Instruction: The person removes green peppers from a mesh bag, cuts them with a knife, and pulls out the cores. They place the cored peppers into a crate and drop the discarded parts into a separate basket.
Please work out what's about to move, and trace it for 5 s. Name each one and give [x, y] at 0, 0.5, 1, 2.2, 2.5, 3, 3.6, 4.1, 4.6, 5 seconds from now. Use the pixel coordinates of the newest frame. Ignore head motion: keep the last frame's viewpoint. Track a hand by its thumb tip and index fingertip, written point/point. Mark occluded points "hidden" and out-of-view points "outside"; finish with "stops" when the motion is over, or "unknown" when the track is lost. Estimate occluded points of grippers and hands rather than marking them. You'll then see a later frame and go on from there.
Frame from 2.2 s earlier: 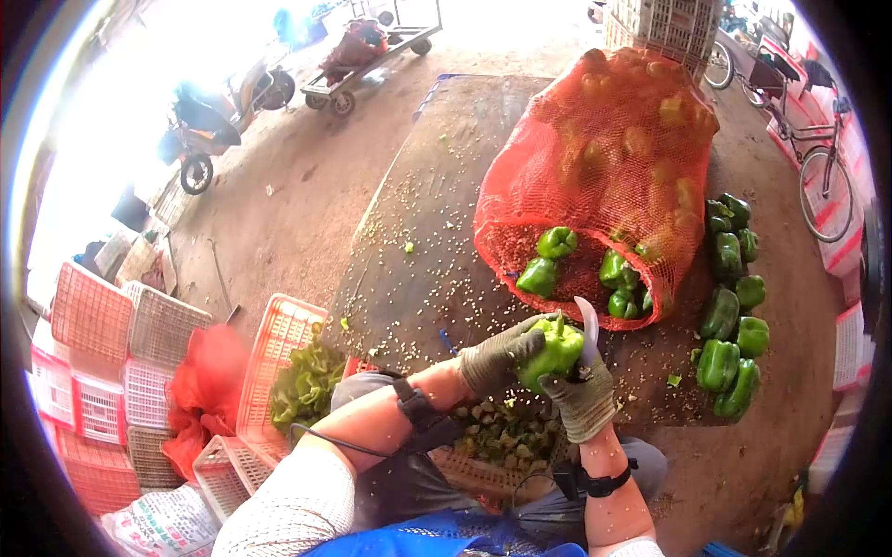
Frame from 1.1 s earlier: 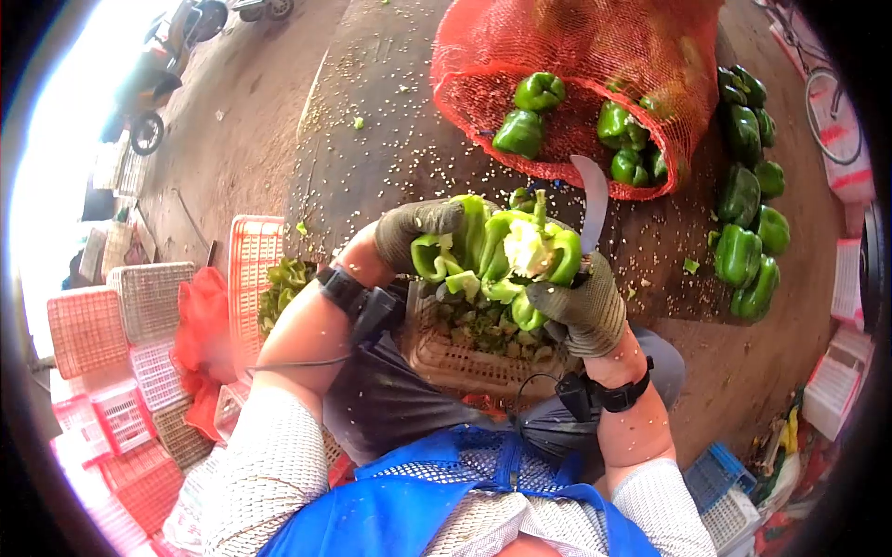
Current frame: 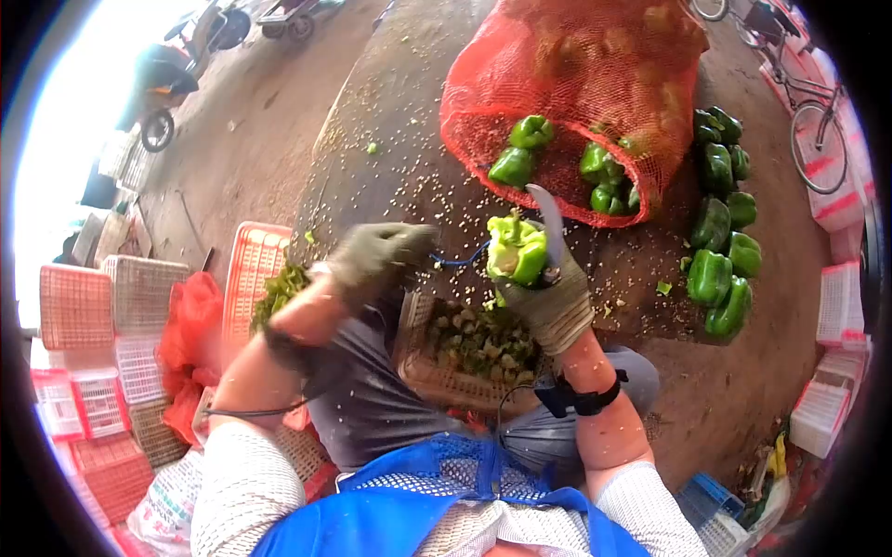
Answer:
curved knife: [552, 230] [561, 246] [521, 241] [550, 235] [573, 212] [568, 212] [569, 239] [605, 215] [591, 236] [582, 254]
red mesh bag of peppers: [578, 91] [578, 91] [578, 91] [578, 91] [578, 91] [578, 91] [578, 91] [578, 91] [609, 75] [606, 85]
green bell pepper: [516, 251] [532, 252] [515, 238] [512, 283] [522, 263] [520, 250] [250, 316] hidden hidden hidden
small green bell pepper: [530, 132] [530, 132] [530, 132] [530, 132] [530, 132] [530, 132] [530, 132] [530, 132] [530, 132] [546, 123]
left hand: [418, 229]/[426, 250] [517, 250]/[522, 249] [525, 256]/[523, 257] [471, 320]/[499, 291] [463, 355]/[497, 323] [497, 293]/[517, 268] [261, 336]/[241, 312] [524, 204]/[531, 198] [545, 76]/[542, 70] [580, 52]/[577, 43]
right hand: [496, 276]/[525, 219] [514, 272]/[553, 218] [496, 276]/[538, 212] [498, 286]/[496, 252] [532, 249]/[520, 231] [538, 237]/[517, 223] [535, 280]/[513, 253] [559, 250]/[554, 230] [572, 259]/[562, 249] [551, 268]/[543, 260]

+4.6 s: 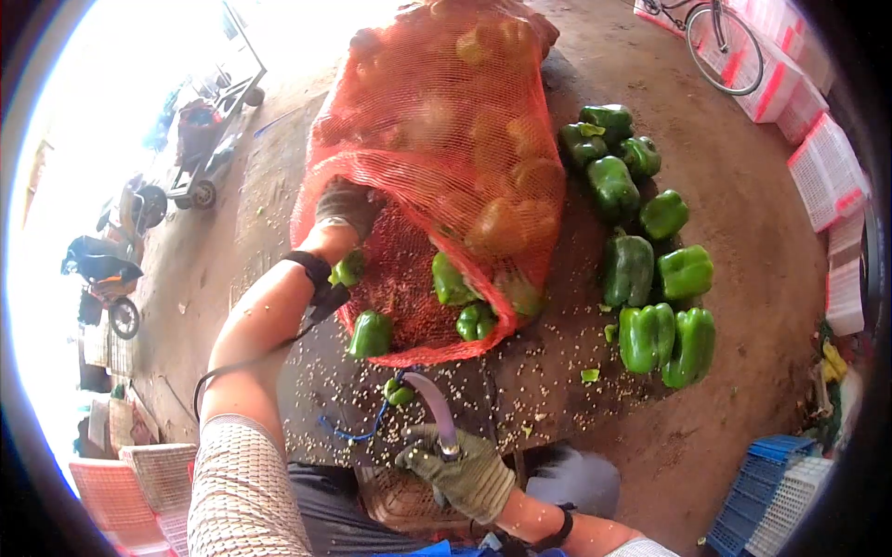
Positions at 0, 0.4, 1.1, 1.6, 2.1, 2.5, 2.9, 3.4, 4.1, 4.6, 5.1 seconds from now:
curved knife: [438, 411] [456, 410] [455, 407] [459, 398] [453, 397] [477, 414] [483, 417] [483, 416] [479, 421] [475, 417] [430, 403]
red mesh bag of peppers: [439, 160] [459, 156] [442, 172] [457, 158] [453, 177] [464, 153] [459, 167] [469, 153] [450, 180] [447, 190] [434, 174]
small green bell pepper: [347, 267] [405, 247] [354, 285] [316, 315] stops
tapered green bell pepper: hidden hidden hidden hidden hidden [445, 265] [429, 284] [391, 330] stops
left hand: [374, 204]/[372, 196] [415, 138]/[410, 128] [397, 243]/[397, 239] [402, 147]/[395, 135] [407, 231]/[409, 209] [513, 149]/[511, 131] [464, 192]/[467, 171] [504, 151]/[506, 131] [430, 230]/[440, 203] [411, 288]/[431, 264] [420, 302]/[434, 261]
right hand: [411, 454]/[409, 436] [416, 447]/[413, 434] [416, 452]/[414, 431] [425, 426]/[418, 412] [414, 438]/[407, 422] [443, 443]/[435, 426] [451, 456]/[442, 437] [452, 452]/[444, 433] [434, 470]/[428, 443] [428, 472]/[420, 444] [399, 453]/[399, 435]

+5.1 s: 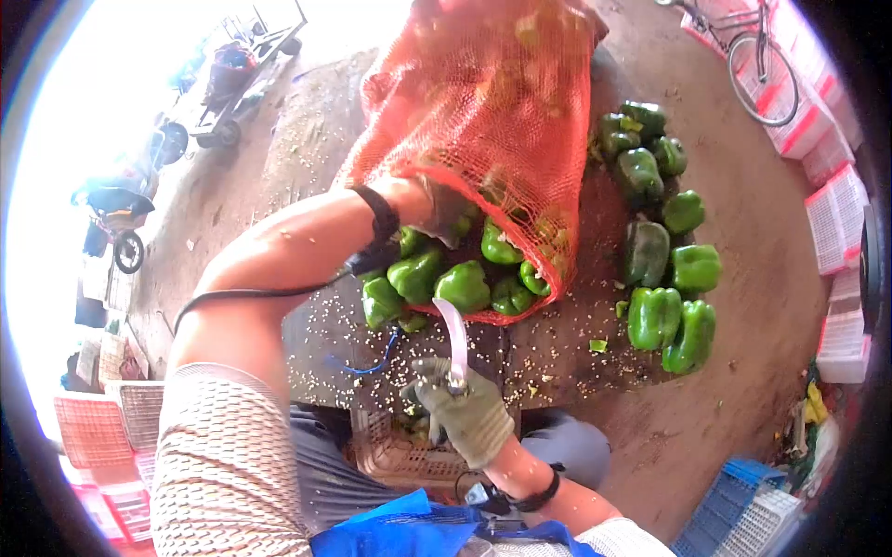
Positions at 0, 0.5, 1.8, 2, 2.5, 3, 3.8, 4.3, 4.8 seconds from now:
curved knife: [456, 341] [435, 350] [400, 339] [385, 347] [430, 342] [418, 355] [428, 344] [410, 341] [419, 352]
red mesh bag of peppers: [485, 132] [439, 192] stops
green bell pepper with orange patch: hidden [344, 381] [354, 331] [329, 306] [335, 329] [386, 373] [386, 382] [377, 375] [368, 359]
green pepper half: hidden hidden hidden hidden hidden hidden [352, 354] [345, 317] [345, 317]
pale pepper core: hidden hidden hidden hidden hidden hidden [376, 391] [366, 375] hidden
left hand: [454, 248]/[470, 213] [323, 376]/[363, 337] [382, 360]/[340, 301] [334, 314]/[305, 274] [295, 300]/[340, 288] [389, 402]/[387, 331] [313, 348]/[351, 322] [361, 401]/[351, 345] [347, 395]/[362, 326]
right hand: [419, 388]/[419, 370] [408, 384]/[408, 363] [387, 370]/[386, 363] [377, 372]/[374, 363] [391, 383]/[405, 356] [376, 409]/[395, 342] [392, 396]/[389, 377] [392, 368]/[384, 369] [400, 387]/[395, 356]

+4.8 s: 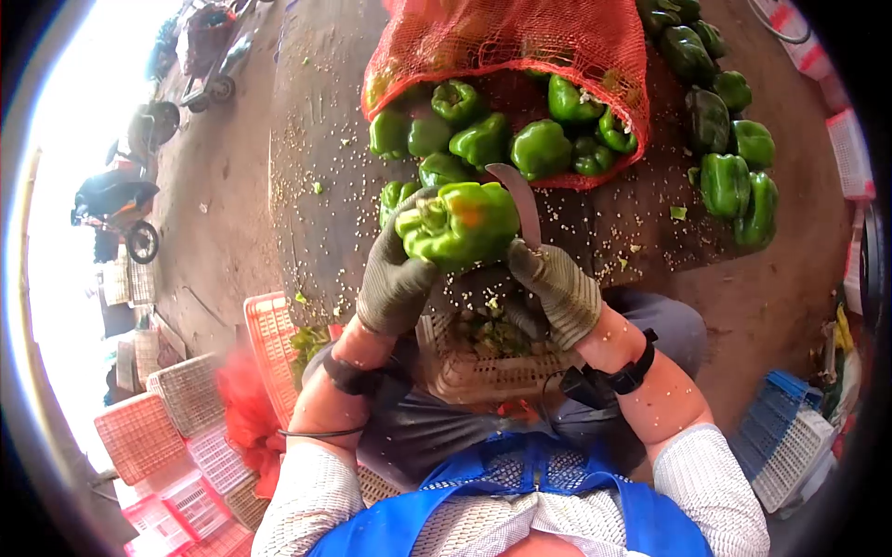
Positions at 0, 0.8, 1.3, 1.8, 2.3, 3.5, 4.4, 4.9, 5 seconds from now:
curved knife: [524, 206] [500, 226] [512, 227] [519, 231] [523, 197] [484, 255] [484, 256] [482, 258] [485, 247]
green bell pepper with orange patch: [460, 226] [482, 260] [486, 256] [496, 261] [485, 235] [463, 258] [263, 307] hidden hidden
pale pepper core: hidden hidden hidden [477, 287] [470, 345] hidden hidden hidden hidden
left hand: [446, 272]/[441, 193] [494, 296]/[493, 263] [489, 275]/[513, 263] [496, 312]/[493, 286] [464, 390]/[478, 330] [469, 283]/[454, 235] [283, 324]/[274, 302] [287, 366]/[270, 347] [325, 321]/[307, 292]
right hand: [519, 246]/[485, 226] [472, 282]/[483, 211] [484, 295]/[487, 269] [486, 285]/[488, 269] [506, 237]/[492, 255] [507, 276]/[507, 259] [491, 288]/[489, 282] stops

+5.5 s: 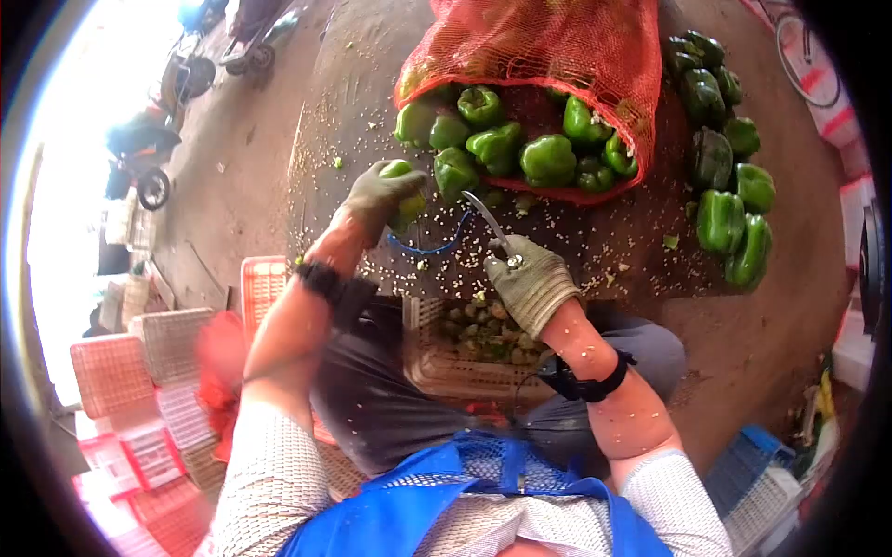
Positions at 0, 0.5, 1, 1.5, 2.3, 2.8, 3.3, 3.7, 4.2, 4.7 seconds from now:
curved knife: [492, 227] [550, 204] [514, 210] [471, 237] [538, 194] [509, 228] [460, 291] [490, 252] [570, 199] [603, 196]
green pepper half: [403, 192] [477, 254] [470, 223] [454, 260] [485, 248] [284, 272] hidden hidden hidden hidden
large green bell pepper: [548, 160] [548, 160] [548, 160] [548, 160] [548, 160] [548, 160] [548, 160] [548, 160] [557, 170] [508, 173]
left hand: [425, 175]/[417, 176] [460, 248]/[475, 223] [470, 255]/[470, 215] [448, 288]/[455, 256] [463, 278]/[472, 229] [297, 304]/[273, 273] [445, 389]/[444, 319] [437, 194]/[434, 142] [564, 187]/[578, 150] [542, 206]/[511, 148]
right hand: [491, 262]/[496, 249] [510, 243]/[504, 229] [502, 241]/[503, 227] [495, 254]/[496, 247] [499, 228]/[489, 214] [485, 263]/[482, 261] [480, 303]/[484, 298] [525, 274]/[530, 271] [581, 234]/[585, 221] [575, 228]/[575, 223]

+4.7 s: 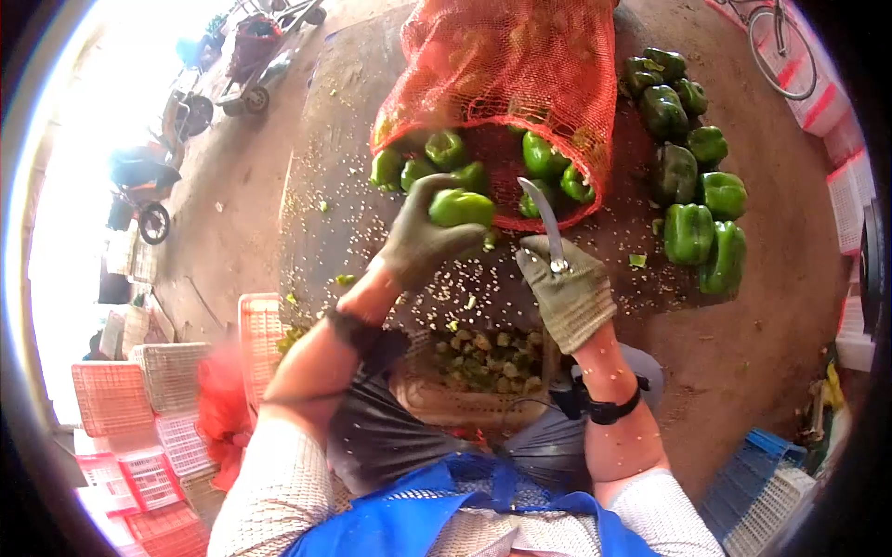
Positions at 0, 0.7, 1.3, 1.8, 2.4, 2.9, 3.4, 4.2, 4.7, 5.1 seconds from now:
curved knife: [546, 223] [469, 254] [447, 275] [496, 233] [470, 266] [466, 268] [469, 234] [462, 257] [451, 261] [489, 230]
large green bell pepper: [461, 210] [430, 244] [419, 202] [391, 214] [446, 281] [440, 307] [430, 285] [427, 296] [435, 271] [454, 251]
green pepper piece: hidden hidden hidden hidden hidden [399, 288] [371, 252] hidden hidden hidden
left hand: [490, 238]/[463, 187] [463, 294]/[430, 214] [407, 196]/[398, 167] [350, 203]/[400, 179] [455, 319]/[460, 254] [416, 295]/[444, 276] [368, 218]/[388, 238] [238, 353]/[230, 350] [427, 250]/[449, 267] [454, 258]/[448, 235]
right hand: [519, 255]/[524, 250] [448, 292]/[445, 276] [432, 297]/[433, 306] [443, 274]/[451, 256] [438, 314]/[462, 249] [423, 336]/[432, 268] [416, 303]/[440, 257] [426, 323]/[441, 280] [427, 308]/[443, 237] [440, 289]/[477, 215]

